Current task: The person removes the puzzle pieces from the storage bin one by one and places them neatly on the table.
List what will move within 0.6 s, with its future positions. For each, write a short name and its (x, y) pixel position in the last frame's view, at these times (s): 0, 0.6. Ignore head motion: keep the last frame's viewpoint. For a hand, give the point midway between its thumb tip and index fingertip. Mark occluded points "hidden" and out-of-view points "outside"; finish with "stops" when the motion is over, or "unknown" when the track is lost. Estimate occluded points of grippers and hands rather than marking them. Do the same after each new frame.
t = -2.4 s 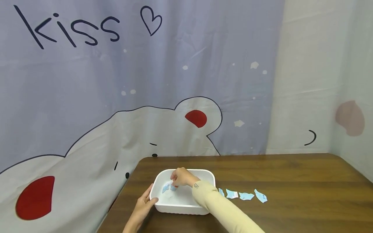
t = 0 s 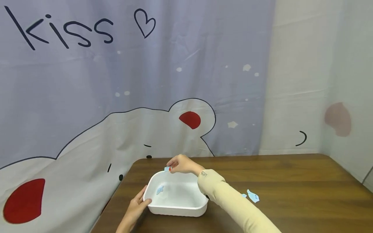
light blue puzzle piece with red and white edge: (167, 169) (193, 160)
right hand: (168, 169) (192, 160)

